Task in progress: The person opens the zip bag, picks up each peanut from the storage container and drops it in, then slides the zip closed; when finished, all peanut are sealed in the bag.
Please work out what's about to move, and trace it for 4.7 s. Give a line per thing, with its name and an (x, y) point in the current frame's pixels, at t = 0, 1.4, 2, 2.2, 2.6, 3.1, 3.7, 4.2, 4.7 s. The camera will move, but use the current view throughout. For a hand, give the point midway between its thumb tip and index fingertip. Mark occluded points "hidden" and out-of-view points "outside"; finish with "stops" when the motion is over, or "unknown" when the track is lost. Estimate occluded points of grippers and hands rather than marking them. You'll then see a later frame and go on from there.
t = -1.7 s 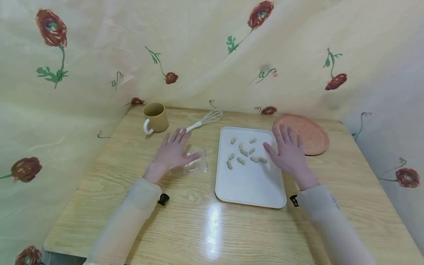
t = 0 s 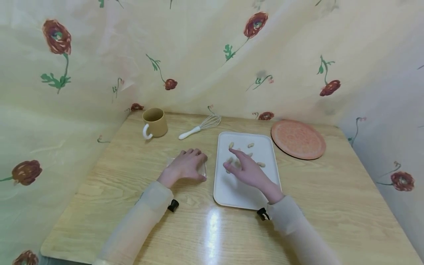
clear plastic zip bag: (195, 168) (218, 158) (222, 161) (222, 161) (224, 159) (220, 160) (216, 166) (216, 167) (213, 170)
left hand: (214, 169) (234, 156) (237, 159) (237, 160) (234, 154) (229, 153) (227, 161) stops
right hand: (234, 156) (231, 152) (233, 157) (234, 158) (235, 158) (233, 158) (227, 166) stops

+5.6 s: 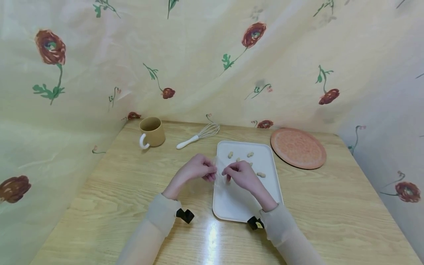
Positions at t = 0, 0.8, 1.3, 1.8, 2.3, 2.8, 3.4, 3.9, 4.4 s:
clear plastic zip bag: (209, 180) (208, 181) (209, 181) (211, 180) (213, 178) (216, 173) (217, 171) stops
left hand: (223, 172) (216, 176) (214, 176) (213, 178) (221, 168) (229, 165) (230, 170) (228, 168) (226, 168)
right hand: (231, 172) (234, 170) (235, 171) (235, 173) (237, 170) (238, 169) (236, 169) (234, 170) (238, 166)

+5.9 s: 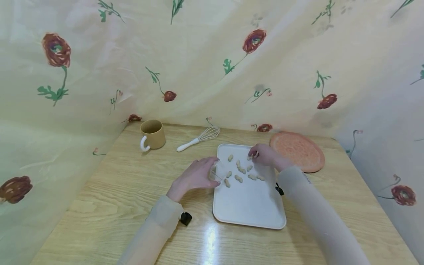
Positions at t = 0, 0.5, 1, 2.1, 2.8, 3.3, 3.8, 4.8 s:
peanut in shell: (250, 158) (250, 158) (250, 159) (225, 169) hidden hidden hidden hidden
right hand: (258, 158) (257, 158) (257, 158) (231, 171) (230, 173) (237, 169) (260, 165) (266, 179)

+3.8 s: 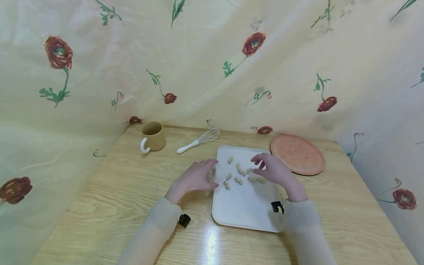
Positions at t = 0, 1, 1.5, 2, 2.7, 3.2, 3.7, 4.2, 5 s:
peanut in shell: (260, 180) (260, 179) (259, 178) (255, 170) (245, 163) (228, 169) (219, 175) hidden hidden
right hand: (259, 167) (265, 181) (265, 180) (262, 171) (251, 164) (234, 171) (228, 176) (229, 177) (239, 171)

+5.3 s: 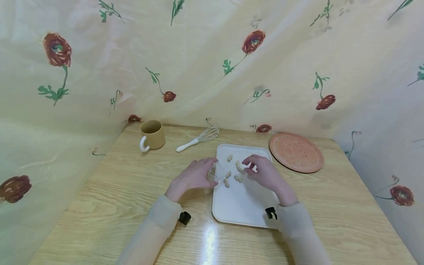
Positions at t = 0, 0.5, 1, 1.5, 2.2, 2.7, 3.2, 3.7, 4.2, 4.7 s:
peanut in shell: (250, 177) (250, 177) (251, 177) (251, 177) (251, 175) (245, 173) (243, 170) (228, 170) (221, 173) hidden
right hand: (251, 167) (260, 172) (259, 178) (259, 178) (258, 177) (253, 174) (252, 171) (237, 172) (230, 174) (234, 173)

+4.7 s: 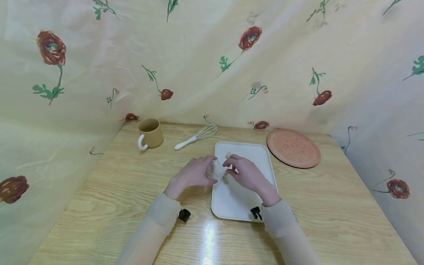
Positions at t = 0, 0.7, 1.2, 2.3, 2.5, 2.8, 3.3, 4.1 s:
peanut in shell: (247, 165) (247, 165) (247, 165) (249, 166) (248, 165) (244, 163) (232, 164) (220, 171)
right hand: (232, 170) (253, 162) (254, 167) (254, 170) (254, 168) (249, 165) (237, 166) (227, 174)

